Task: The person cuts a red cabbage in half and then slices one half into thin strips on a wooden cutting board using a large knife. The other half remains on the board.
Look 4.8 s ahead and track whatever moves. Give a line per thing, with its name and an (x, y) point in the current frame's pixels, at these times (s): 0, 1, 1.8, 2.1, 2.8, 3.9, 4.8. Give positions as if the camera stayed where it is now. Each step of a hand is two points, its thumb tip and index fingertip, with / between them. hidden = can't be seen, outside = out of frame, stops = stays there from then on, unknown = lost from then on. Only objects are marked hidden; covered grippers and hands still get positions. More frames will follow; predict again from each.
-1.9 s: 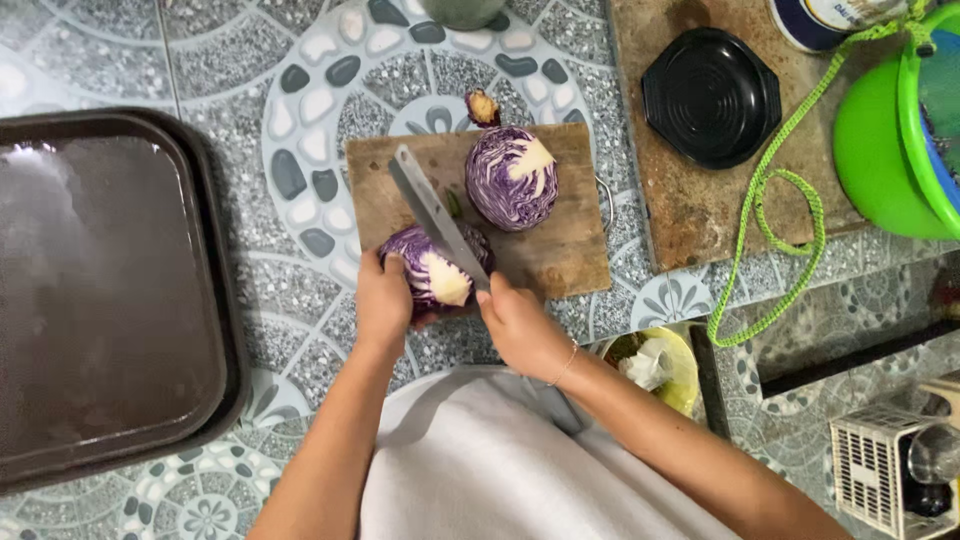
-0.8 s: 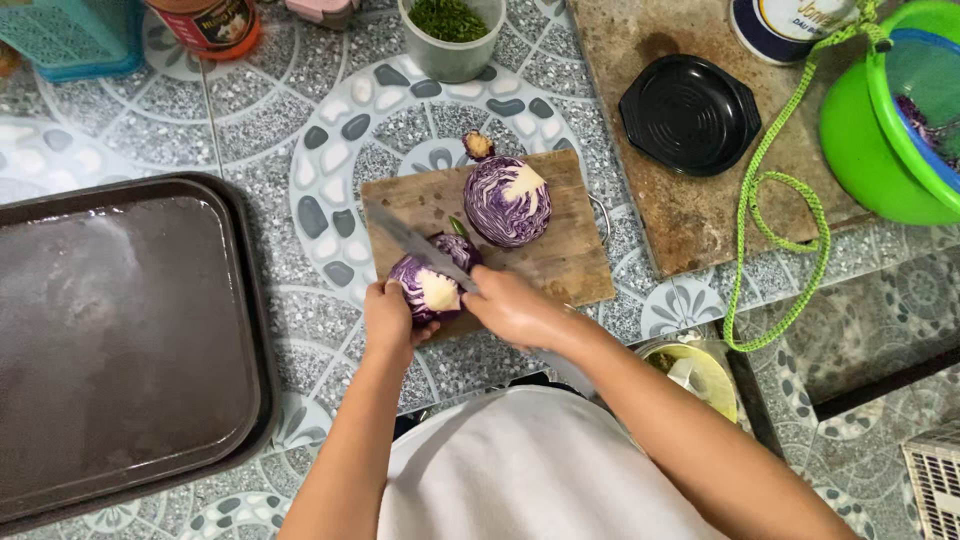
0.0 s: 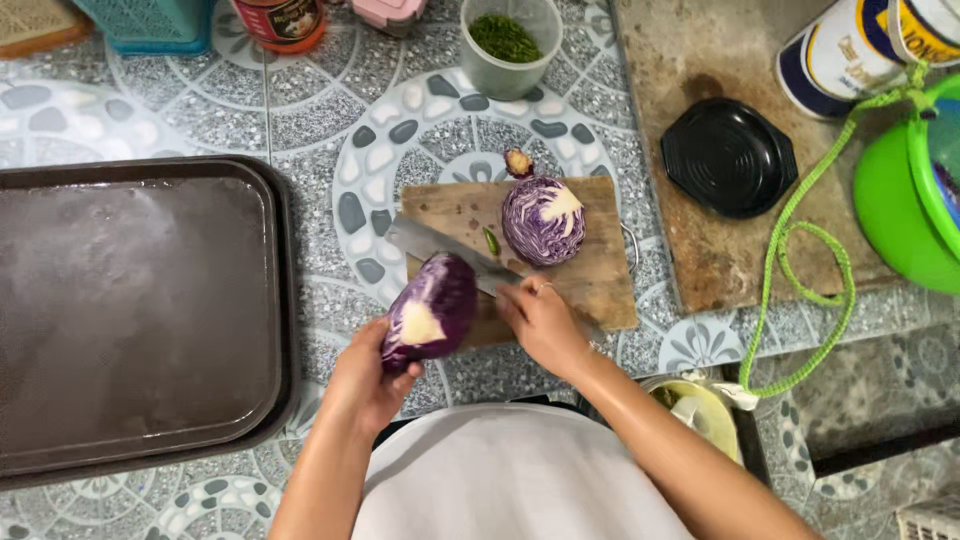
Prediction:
large knife with grey handle: (483, 268) (460, 253) (460, 253) (460, 253) (460, 253) (460, 253) (496, 271)
larger red cabbage half: (430, 310) (533, 277) (526, 267) (528, 269) (531, 261) (536, 279) (475, 305)
left hand: (382, 318)/(400, 318) (535, 334)/(520, 264) (546, 324)/(515, 257) (535, 320)/(518, 264) (513, 314)/(487, 252) (518, 315)/(484, 249) (476, 284)/(421, 265)
right hand: (503, 301)/(491, 273) (559, 276)/(572, 242) (557, 282)/(573, 234) (558, 286)/(577, 237) (548, 288)/(584, 232) (570, 277)/(548, 255) (547, 318)/(519, 280)

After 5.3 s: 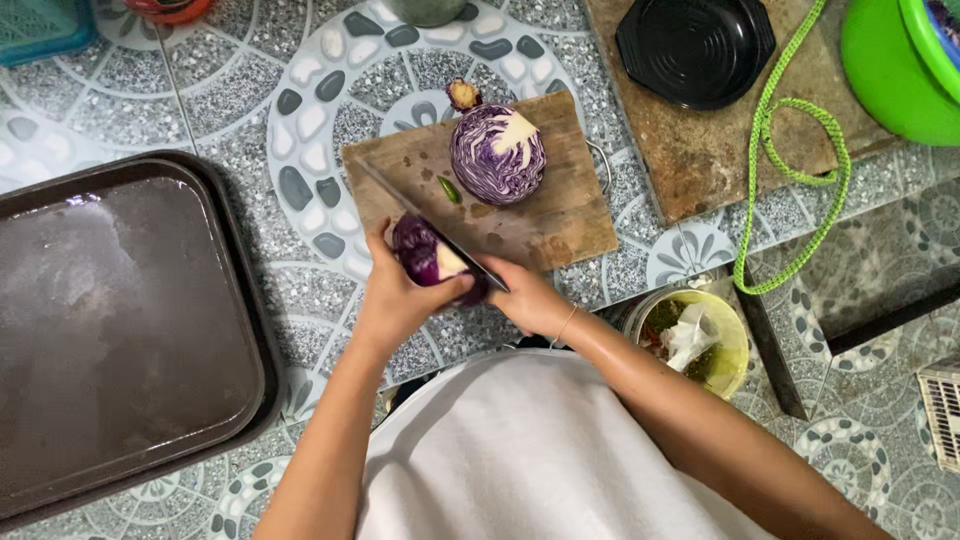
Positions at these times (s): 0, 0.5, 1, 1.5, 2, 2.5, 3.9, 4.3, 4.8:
large knife with grey handle: (458, 251) (470, 235) (478, 227) (476, 225) (476, 227) (464, 229) (463, 229) (458, 226) (455, 229)
larger red cabbage half: (432, 258) (392, 237) (439, 264) (437, 268) (436, 269) (443, 268) (466, 270) (469, 261) (475, 260)
left hand: (467, 282)/(391, 219) (398, 248)/(348, 218) (445, 258)/(406, 227) (440, 263)/(404, 233) (440, 261)/(403, 233) (444, 265)/(409, 237) (462, 263)/(437, 232) (462, 279)/(435, 244) (482, 258)/(438, 235)
right hand: (488, 290)/(468, 243) (496, 277)/(496, 255) (501, 266)/(507, 259) (500, 268)/(509, 273) (501, 271)/(509, 274) (478, 251)/(483, 262) (485, 254)/(496, 264) (492, 275)/(495, 275) (494, 282)/(496, 276)

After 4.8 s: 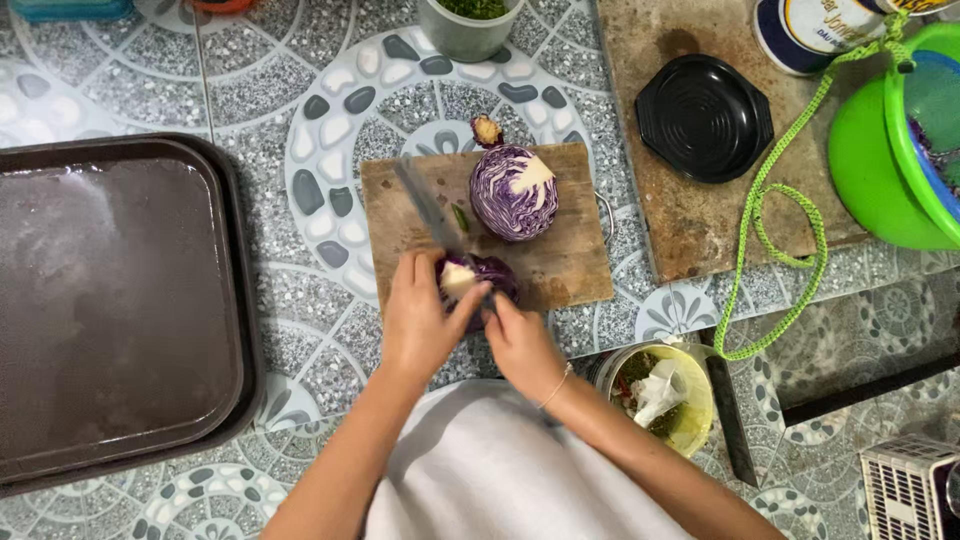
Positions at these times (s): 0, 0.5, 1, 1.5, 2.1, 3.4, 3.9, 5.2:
large knife with grey handle: (459, 255) (461, 251) (501, 237) (459, 272) (423, 297) (424, 268) (423, 258) (424, 243)
larger red cabbage half: (473, 288) (458, 284) (434, 286) (436, 281) (415, 290) (442, 292) (444, 286) (453, 277)
left hand: (480, 287)/(439, 258) (466, 301)/(437, 249) (434, 293)/(394, 264) (441, 283)/(389, 272) (408, 297)/(383, 278) (448, 313)/(402, 264) (449, 308)/(404, 262) (458, 295)/(418, 271)
right hand: (486, 312)/(488, 306) (475, 295)/(475, 297) (517, 274)/(506, 265) (486, 315)/(492, 305) (473, 345)/(466, 317) (468, 323)/(470, 301) (455, 307)/(466, 294) (461, 286)/(460, 252)

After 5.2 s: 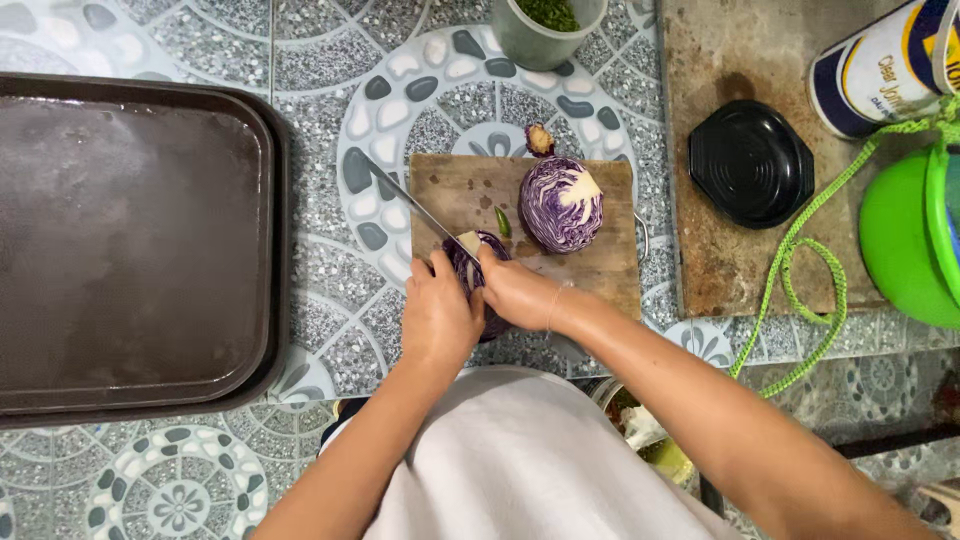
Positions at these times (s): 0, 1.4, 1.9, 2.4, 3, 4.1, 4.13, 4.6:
large knife with grey handle: (451, 239) (560, 310) (544, 326) (550, 316) (549, 335) (566, 273) (566, 273) (548, 287)
larger red cabbage half: (477, 278) (441, 287) (441, 229) (477, 267) (461, 257) stops
smaller red cabbage half: (561, 204) (561, 204) (561, 204) (561, 204) (561, 204) (573, 273) (571, 270) (561, 286)
wedge of cabbage core: hidden (415, 161) (415, 161) (415, 161) (420, 144) (430, 126) stops
left hand: (478, 295)/(444, 265) (419, 283)/(392, 270) (417, 221)/(391, 219) (434, 199)/(442, 204) (408, 122)/(417, 128) (545, 275)/(518, 242) (545, 275)/(518, 242) (550, 294)/(519, 261)
right hand: (481, 287)/(485, 254) (583, 374)/(586, 358) (569, 378)/(566, 364) (571, 367)/(572, 354) (572, 397)/(571, 382) (579, 330)/(583, 313) (577, 329)/(581, 311) (574, 343)/(576, 319)

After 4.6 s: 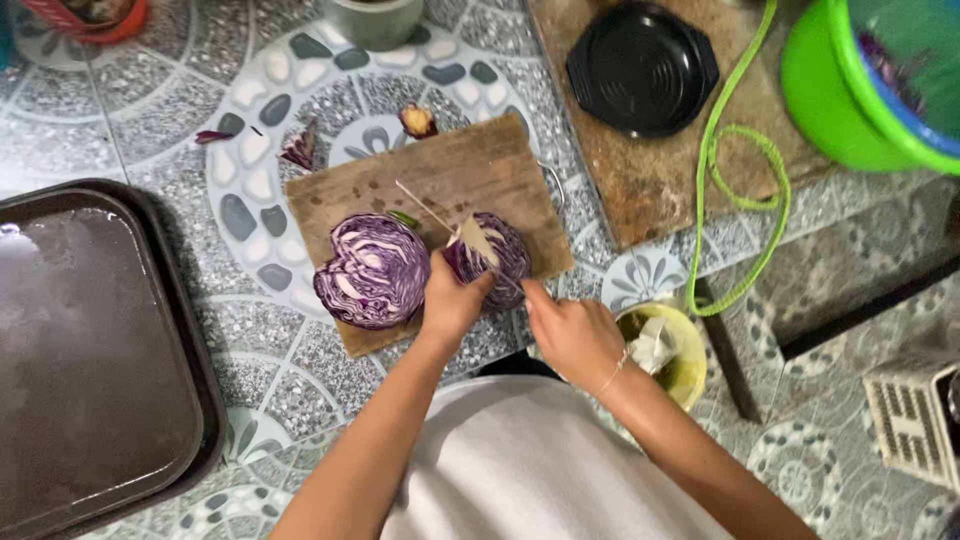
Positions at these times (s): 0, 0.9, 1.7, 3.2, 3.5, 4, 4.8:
large knife with grey handle: (487, 261) (490, 257) (484, 250) (539, 231) (548, 243) (522, 229) (513, 220)
right hand: (529, 307)/(525, 283) (529, 305)/(526, 281) (526, 312)/(534, 293) (541, 268)/(547, 273) (553, 266)/(557, 275) (528, 255)/(542, 254) (522, 242)/(530, 248)

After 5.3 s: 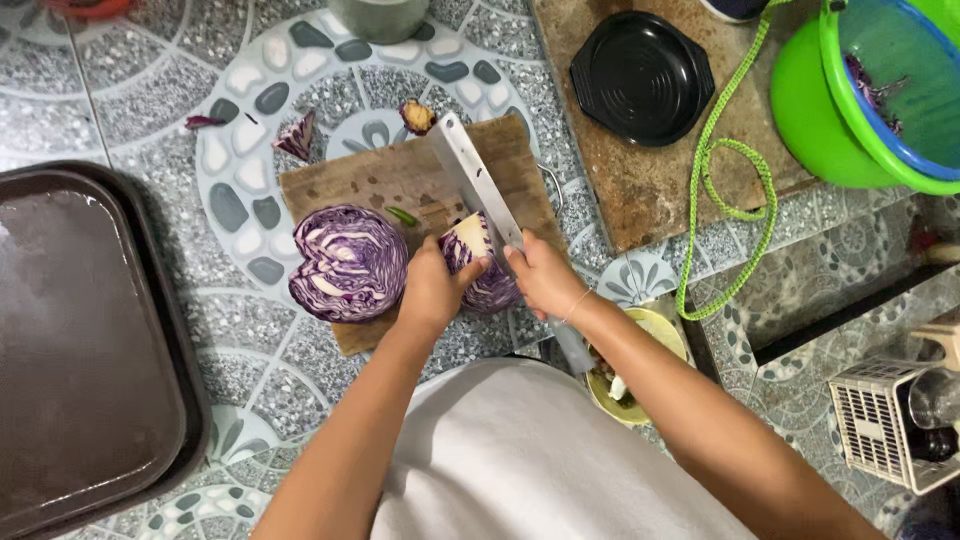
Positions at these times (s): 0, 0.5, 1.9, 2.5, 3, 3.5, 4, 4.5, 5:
large knife with grey handle: (502, 228) (501, 225) (514, 234) (497, 244) (515, 244) (509, 243) (541, 225) (534, 262) (560, 270)
smaller red cabbage half: (480, 262) (478, 265) (487, 262) (484, 265) (500, 268) (487, 263) (480, 231) (464, 236) (491, 253)
wedge of cabbage core: (297, 138) (297, 138) (297, 138) (297, 138) (297, 138) (297, 138) (297, 138) (259, 132) (143, 98)
left hand: (491, 260)/(448, 243) (493, 259)/(446, 240) (482, 295)/(444, 241) (484, 294)/(439, 244) (483, 303)/(461, 243) (479, 288)/(445, 246) (484, 259)/(479, 203) (383, 96)/(327, 56) (493, 264)/(456, 229)
right hand: (504, 249)/(510, 257) (496, 253)/(507, 259) (509, 251)/(518, 259) (492, 261)/(500, 266) (518, 260)/(507, 264) (513, 258)/(507, 257) (540, 235)/(535, 226) (535, 287)/(530, 284) (555, 292)/(556, 291)

